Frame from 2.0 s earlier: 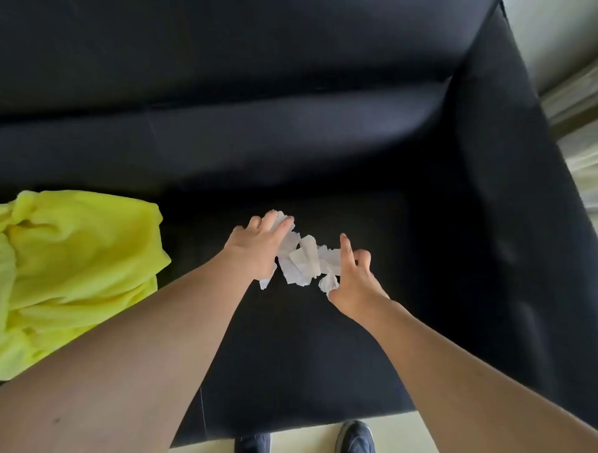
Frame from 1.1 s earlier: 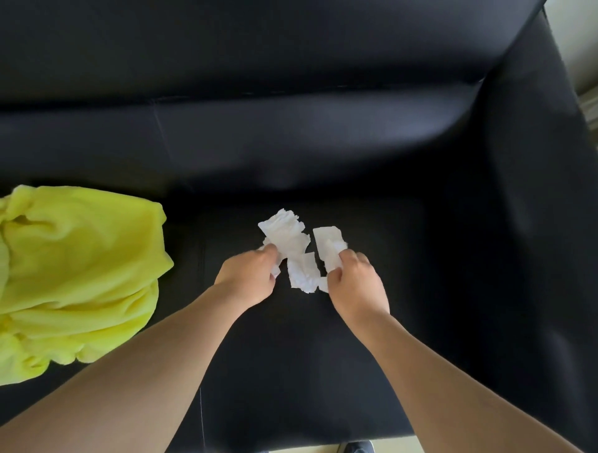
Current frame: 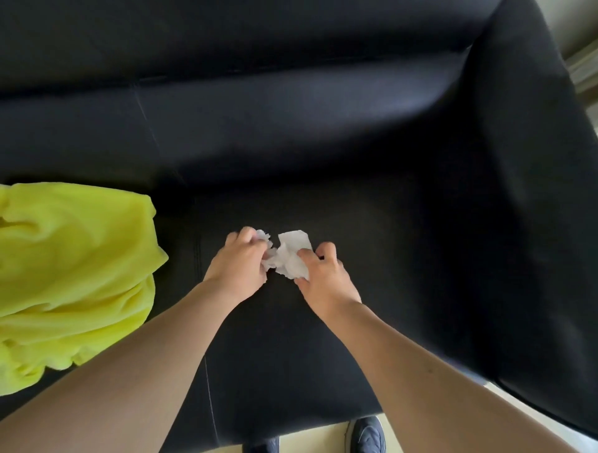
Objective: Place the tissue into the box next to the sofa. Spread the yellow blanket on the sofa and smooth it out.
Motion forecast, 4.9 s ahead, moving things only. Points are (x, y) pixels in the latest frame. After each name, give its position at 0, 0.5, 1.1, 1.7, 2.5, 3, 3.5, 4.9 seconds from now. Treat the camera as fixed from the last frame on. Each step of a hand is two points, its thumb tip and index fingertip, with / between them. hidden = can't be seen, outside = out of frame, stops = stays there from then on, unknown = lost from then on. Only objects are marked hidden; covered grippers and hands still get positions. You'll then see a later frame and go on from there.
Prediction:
crumpled white tissue: (264, 250) (294, 270) (548, 233) outside (512, 248) (466, 256) (527, 252) hidden
crumpled white tissue: (293, 254) (329, 278) (596, 252) outside (528, 256) (482, 259) (546, 257) hidden
left hand: (259, 260)/(262, 249) (277, 267)/(281, 274) (502, 227)/(522, 242) outside (515, 245)/(505, 245) (465, 258)/(456, 252) (528, 239)/(511, 236) unknown
right hand: (302, 277)/(303, 256) (340, 290)/(338, 288) outside outside (535, 263)/(528, 259) (486, 264)/(482, 262) (566, 255)/(555, 246) unknown

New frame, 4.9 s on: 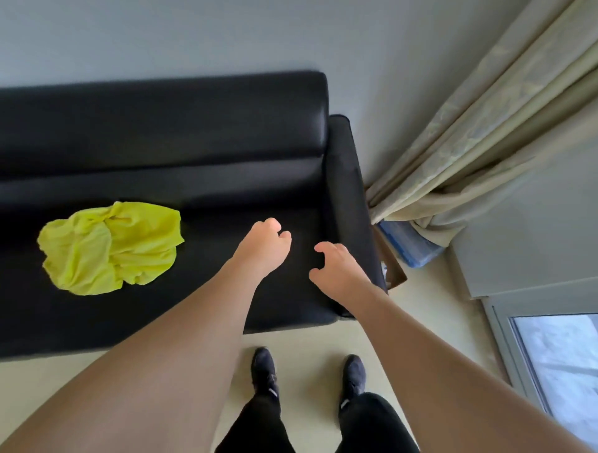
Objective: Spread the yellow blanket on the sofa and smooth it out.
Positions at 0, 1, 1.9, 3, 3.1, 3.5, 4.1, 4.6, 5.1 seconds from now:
yellow blanket: (110, 247) (110, 247) (130, 274) (161, 275) (154, 272) (155, 251) (148, 198) (155, 217) (191, 238)
left hand: (280, 231)/(274, 235) (90, 231)/(98, 224) (107, 256)/(105, 260) (152, 219)/(156, 222) (144, 214)/(149, 216) (60, 175)/(59, 175) outside outside (88, 140)/(84, 147)
right hand: (315, 269)/(317, 244) (122, 239)/(135, 224) (146, 255)/(149, 254) (174, 255)/(204, 230) (169, 247)/(190, 214) (158, 224)/(162, 224) (171, 122)/(174, 124) (178, 117)/(179, 122) (210, 146)/(238, 168)

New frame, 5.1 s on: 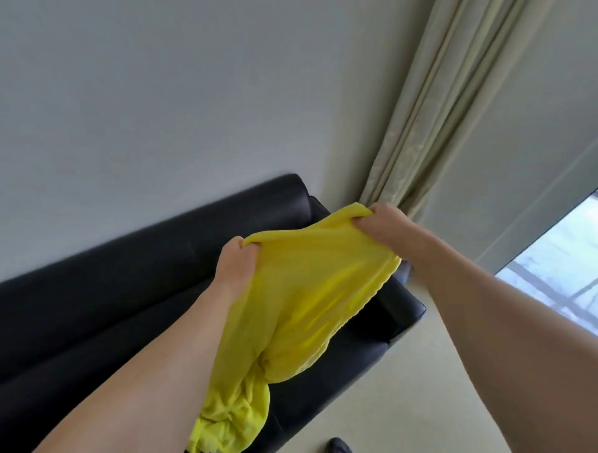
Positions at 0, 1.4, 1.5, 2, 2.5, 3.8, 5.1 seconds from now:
yellow blanket: (276, 318) (296, 350) (297, 348) (301, 343) (300, 341) (298, 318) (291, 323)
left hand: (254, 249)/(253, 253) (279, 306)/(275, 309) (275, 307)/(274, 311) (291, 302)/(291, 297) (301, 309)/(290, 300) (300, 292)/(288, 286) (299, 292)/(289, 281)
right hand: (355, 215)/(362, 223) (325, 288)/(324, 289) (327, 286)/(326, 287) (328, 292)/(325, 288) (317, 301)/(321, 287) (312, 283)/(315, 270) (306, 282)/(311, 268)

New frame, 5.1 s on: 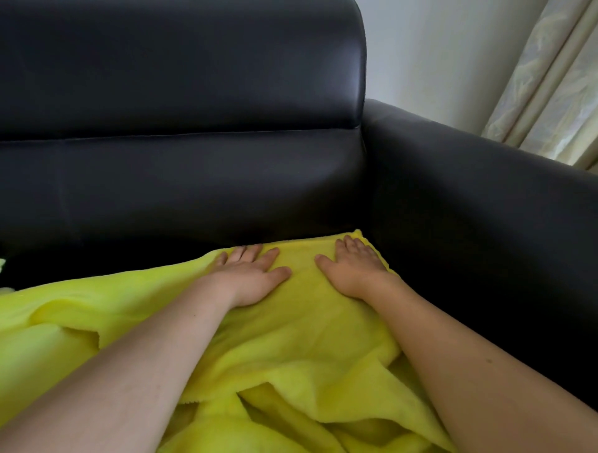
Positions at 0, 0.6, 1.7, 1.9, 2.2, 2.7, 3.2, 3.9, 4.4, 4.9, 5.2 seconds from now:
yellow blanket: (248, 350) (238, 391) outside outside outside outside outside outside outside outside outside
left hand: (288, 267)/(277, 245) (302, 274)/(305, 244) outside outside outside/(37, 400) outside outside outside outside outside outside
right hand: (317, 255)/(339, 237) (366, 259)/(367, 241) (503, 427)/(523, 395) outside/(404, 406) (219, 413)/(226, 390) (51, 364)/(82, 334) (127, 284)/(128, 296) (95, 354)/(113, 350) outside outside outside

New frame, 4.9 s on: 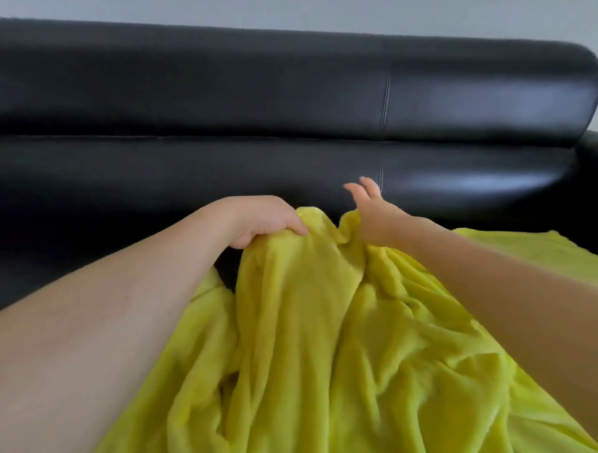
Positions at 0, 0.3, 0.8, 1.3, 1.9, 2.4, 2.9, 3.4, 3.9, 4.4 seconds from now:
yellow blanket: (327, 336) (322, 314) (317, 334) (317, 339) (286, 347) (243, 346) (235, 354) (212, 352) (198, 337) (130, 324)
left hand: (309, 238)/(308, 242) (320, 231)/(322, 239) (267, 264)/(266, 268) (269, 260)/(266, 259) (234, 203)/(241, 223) (109, 293)/(125, 299) (162, 206)/(172, 216) (104, 207)/(118, 218) outside outside
right hand: (365, 225)/(354, 188) (332, 219)/(336, 227) (344, 251)/(353, 256) (322, 247)/(322, 254) (267, 258)/(274, 250) (322, 229)/(325, 235) (210, 267)/(223, 270) (200, 251)/(204, 215) (279, 223)/(275, 229) (205, 227)/(219, 214)

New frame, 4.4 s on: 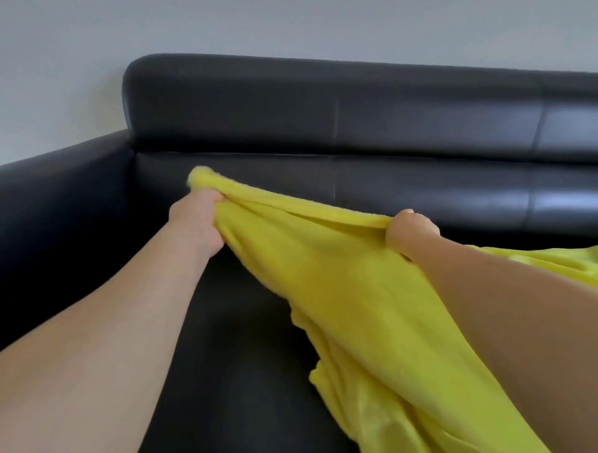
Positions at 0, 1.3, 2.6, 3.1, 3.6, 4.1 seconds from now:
yellow blanket: (392, 322) (292, 317) (260, 303) (310, 317) (397, 320) (463, 310)
left hand: (224, 196)/(217, 198) (169, 254)/(173, 255) (165, 241)/(156, 234) (299, 236)/(307, 227) (349, 259)/(343, 261) (414, 247)/(411, 245)
right hand: (404, 238)/(408, 227) (247, 253)/(250, 248) (205, 246)/(226, 238) (353, 226)/(351, 227) (466, 250)/(467, 257) (481, 219)/(478, 215)

